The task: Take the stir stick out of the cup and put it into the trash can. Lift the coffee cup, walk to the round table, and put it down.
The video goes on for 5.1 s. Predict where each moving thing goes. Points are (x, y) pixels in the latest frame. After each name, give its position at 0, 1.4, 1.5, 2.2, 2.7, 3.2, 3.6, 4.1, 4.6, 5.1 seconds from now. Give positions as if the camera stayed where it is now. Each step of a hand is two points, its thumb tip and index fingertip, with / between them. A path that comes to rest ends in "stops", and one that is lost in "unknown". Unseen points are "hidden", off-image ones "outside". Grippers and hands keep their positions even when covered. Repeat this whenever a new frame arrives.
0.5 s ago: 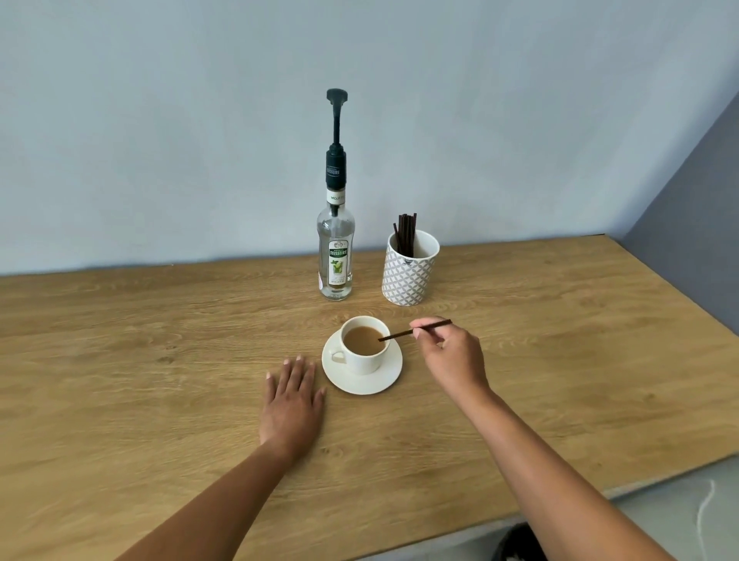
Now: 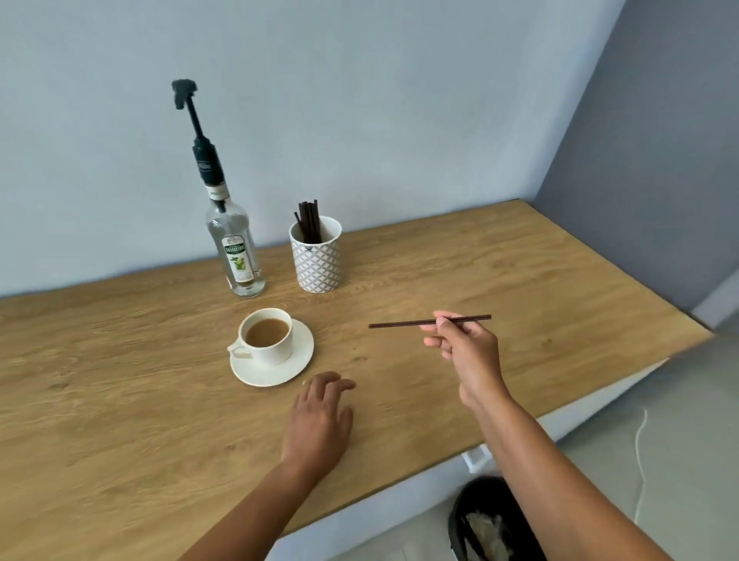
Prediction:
white coffee cup: (267, 338) (267, 338) (267, 338) (267, 338) (267, 338) (272, 333) (275, 337) (272, 338) (256, 346) (181, 392)
white saucer: (273, 353) (273, 353) (273, 353) (273, 353) (273, 353) (274, 352) (279, 356) (278, 356) (263, 364) (200, 409)
left hand: (348, 410)/(350, 386) (492, 399)/(482, 373) (479, 398)/(477, 382) (287, 387)/(284, 391) (240, 357)/(237, 347) (240, 352)/(237, 336) (234, 362)/(225, 353) (245, 360)/(239, 350) (227, 375)/(221, 366) (155, 437)/(140, 433)
right hand: (442, 321)/(435, 317) (616, 464)/(605, 453) (598, 443)/(586, 432) (345, 355)/(340, 347) (274, 360)/(292, 315) (288, 354)/(292, 317) (306, 328)/(315, 316) (299, 333)/(301, 325) (286, 339)/(281, 328) (220, 369)/(204, 356)

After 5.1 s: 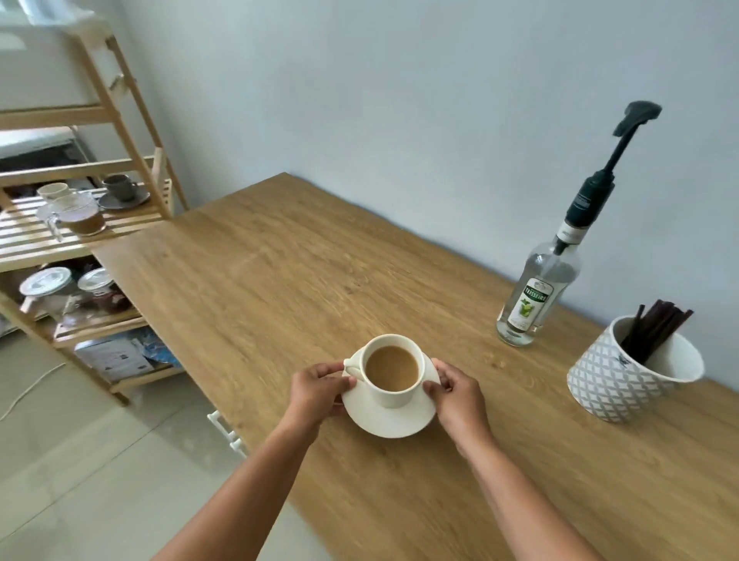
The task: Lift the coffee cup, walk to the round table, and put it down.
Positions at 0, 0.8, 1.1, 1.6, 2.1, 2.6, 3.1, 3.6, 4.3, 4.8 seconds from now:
white coffee cup: (390, 370) (64, 472) outside outside hidden hidden hidden hidden hidden hidden
white saucer: (390, 394) (84, 494) outside outside outside hidden hidden hidden hidden hidden
left hand: (352, 383)/(349, 369) outside outside outside unknown
right hand: (428, 382)/(427, 359) (136, 457)/(124, 430) outside outside unknown

